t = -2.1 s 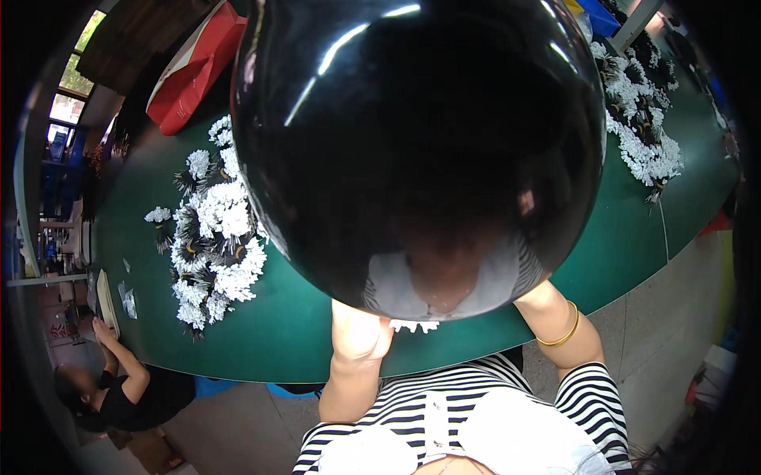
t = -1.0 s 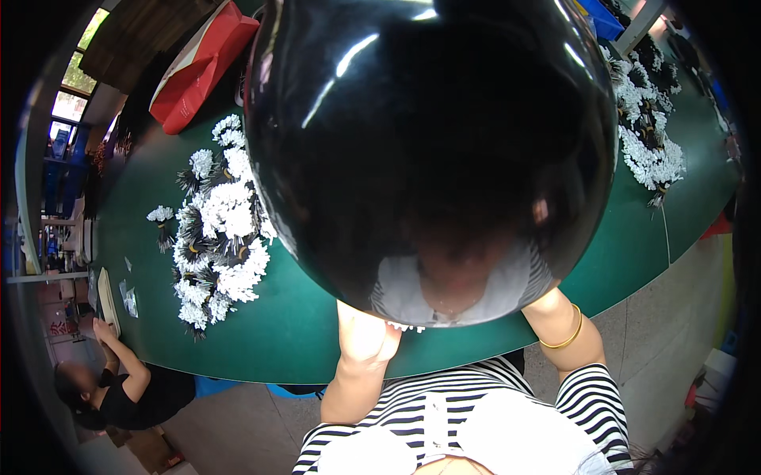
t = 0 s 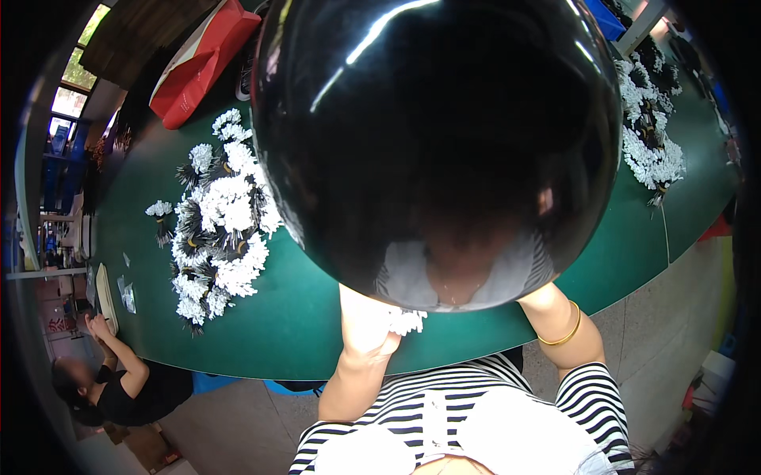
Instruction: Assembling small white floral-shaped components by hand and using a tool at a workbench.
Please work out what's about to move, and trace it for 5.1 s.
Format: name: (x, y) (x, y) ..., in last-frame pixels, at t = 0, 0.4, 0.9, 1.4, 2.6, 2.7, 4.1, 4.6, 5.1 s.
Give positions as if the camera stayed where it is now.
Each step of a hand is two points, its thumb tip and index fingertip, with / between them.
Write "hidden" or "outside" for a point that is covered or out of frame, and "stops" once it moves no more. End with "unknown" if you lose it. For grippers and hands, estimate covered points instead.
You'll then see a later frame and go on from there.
yellow-banded bundle of black wires with white connectors: (407, 318) (391, 314) (400, 317) (402, 322) (393, 313) (393, 313) (408, 312) (409, 315) (398, 311)
left hand: (385, 284)/(391, 255) (367, 284)/(359, 240) (383, 277)/(351, 244) (389, 308)/(337, 246) (360, 266)/(380, 264) (360, 267)/(381, 265) (406, 272)/(411, 264) (409, 269)/(411, 258) (388, 276)/(376, 258)
right hand: (432, 244)/(430, 235) (437, 253)/(438, 246) (428, 256)/(429, 249) (430, 259)/(431, 248) (429, 257)/(426, 250) (431, 258)/(427, 251) (433, 257)/(433, 241) (433, 262)/(431, 247) (433, 261)/(427, 246)

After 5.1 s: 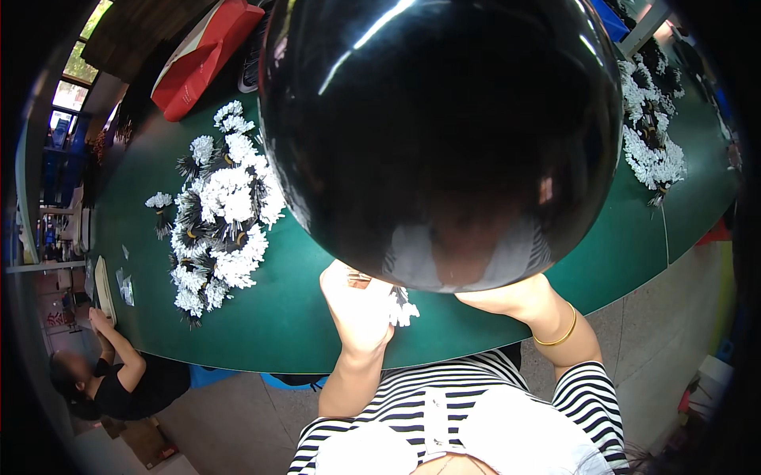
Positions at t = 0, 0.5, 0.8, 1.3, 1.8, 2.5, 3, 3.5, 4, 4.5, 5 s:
yellow-banded bundle of black wires with white connectors: (402, 303) (405, 304) (408, 305) (404, 305) (418, 308) (418, 304) (413, 299) (414, 299) (413, 299) (415, 306) (405, 303)
left hand: (392, 267)/(381, 249) (397, 272)/(378, 247) (399, 267)/(377, 248) (387, 258)/(383, 250) (413, 274)/(412, 248) (398, 281)/(402, 264) (396, 270)/(398, 250) (406, 274)/(403, 247) (396, 266)/(390, 246) (417, 274)/(411, 257) (402, 264)/(401, 255)
right hand: (439, 254)/(433, 238) (435, 252)/(428, 239) (435, 258)/(426, 243) (434, 254)/(427, 242) (432, 260)/(433, 240) (455, 273)/(454, 252) (449, 267)/(439, 247) (434, 265)/(423, 243) (441, 248)/(433, 234) (434, 248)/(435, 234) (428, 244)/(432, 226)

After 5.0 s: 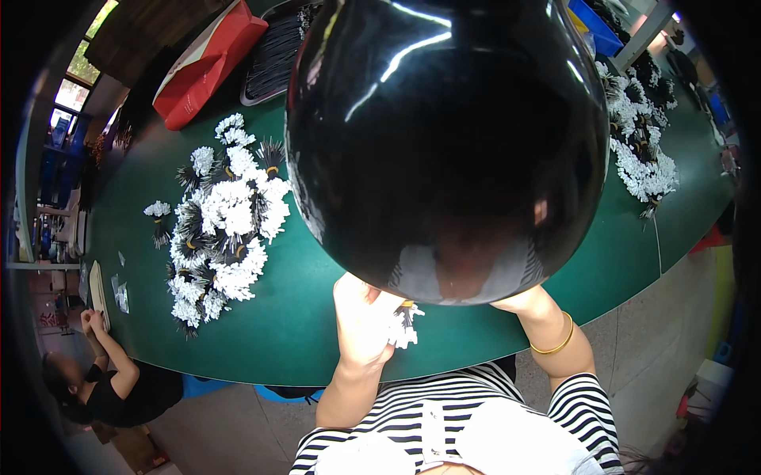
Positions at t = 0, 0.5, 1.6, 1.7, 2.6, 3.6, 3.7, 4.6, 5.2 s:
left hand: (403, 278)/(402, 270) (397, 283)/(393, 271) (400, 279)/(394, 272) (395, 280)/(389, 273) (397, 281)/(386, 271) (397, 285)/(388, 277) (398, 282)/(392, 275) (394, 282)/(387, 270) (402, 290)/(389, 265)
right hand: (429, 260)/(433, 242) (455, 260)/(466, 250) (439, 265)/(444, 260) (436, 268)/(441, 264) (433, 268)/(434, 257) (430, 263)/(430, 250) (430, 265)/(430, 253) (449, 257)/(449, 244) (449, 256)/(450, 237)

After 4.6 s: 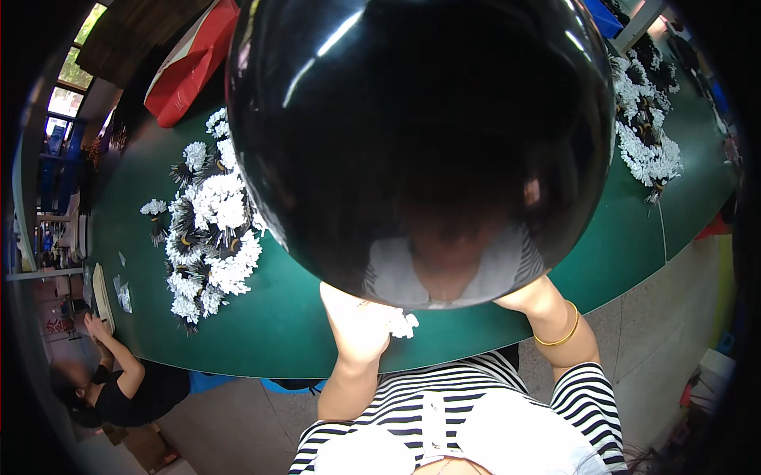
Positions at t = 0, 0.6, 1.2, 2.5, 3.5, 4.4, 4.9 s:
yellow-banded bundle of black wires with white connectors: (403, 321) (400, 315) (401, 317) (395, 320) (393, 309) (400, 298) (414, 295)
left hand: (388, 271)/(380, 259) (396, 280)/(381, 254) (388, 270)/(372, 248) (373, 265)/(377, 253) (377, 260)/(376, 274) (380, 264)/(391, 246) (412, 268)/(400, 259)
right hand: (441, 245)/(441, 232) (444, 244)/(444, 224) (430, 256)/(425, 246) (425, 257)/(422, 249) (428, 252)/(428, 248) (432, 254)/(424, 236) (424, 258)/(417, 241)

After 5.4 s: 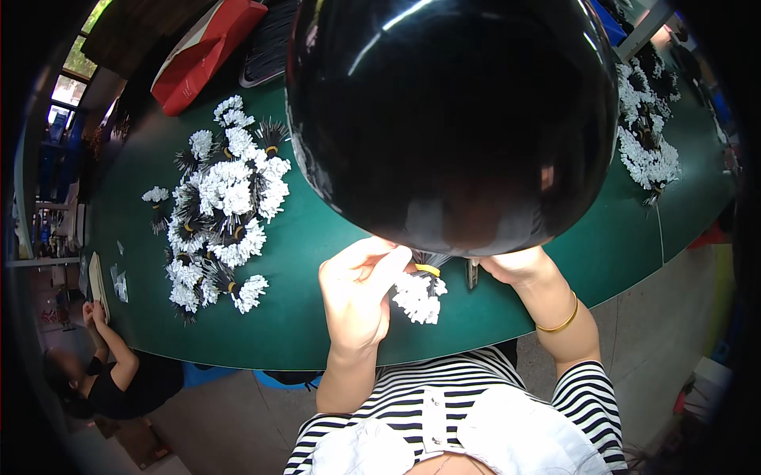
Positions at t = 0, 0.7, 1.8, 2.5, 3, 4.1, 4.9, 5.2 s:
yellow-banded bundle of black wires with white connectors: (422, 283) (433, 289) (386, 264) (408, 270) (410, 269) (423, 285) (404, 280) (403, 275)
left hand: (402, 259)/(401, 253) (377, 249)/(407, 253) (403, 249)/(386, 244) (414, 251)/(410, 239) (411, 249)/(406, 236) (416, 263)/(416, 244) (398, 256)/(398, 240) (399, 252)/(397, 241)
right hand: (448, 223)/(442, 231) (455, 221)/(443, 231) (438, 244)/(433, 216) (450, 232)/(443, 209) (445, 238)/(437, 225) (435, 237)/(422, 224) (454, 245)/(455, 228) (443, 237)/(441, 228)

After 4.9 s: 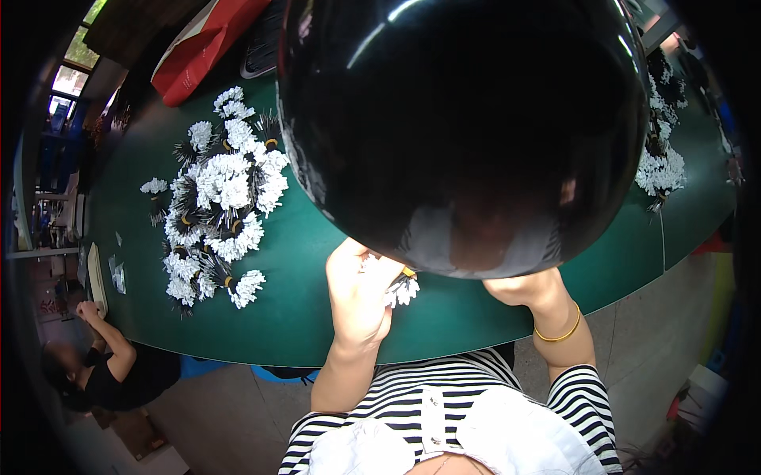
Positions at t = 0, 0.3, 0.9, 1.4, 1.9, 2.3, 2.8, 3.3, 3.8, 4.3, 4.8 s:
yellow-banded bundle of black wires with white connectors: (403, 280) (402, 275) (402, 274) (395, 279) (421, 290) (418, 288) (410, 279) (406, 277) (409, 272) (402, 276) (399, 277)
left hand: (398, 255)/(398, 239) (399, 251)/(397, 240) (400, 245)/(399, 236) (394, 251)/(389, 247) (429, 264)/(425, 262) (421, 261)/(413, 255) (408, 253)/(403, 235) (396, 246)/(402, 241) (406, 250)/(408, 245) (402, 251)/(403, 240) (398, 250)/(396, 239)
right hand: (456, 246)/(457, 228) (445, 238)/(443, 228) (434, 247)/(432, 238) (437, 245)/(433, 231) (434, 245)/(438, 230) (438, 240)/(443, 231) (438, 235)/(447, 223) (443, 233)/(447, 215) (441, 240)/(441, 226) (440, 244)/(438, 232) (440, 247)/(437, 229)

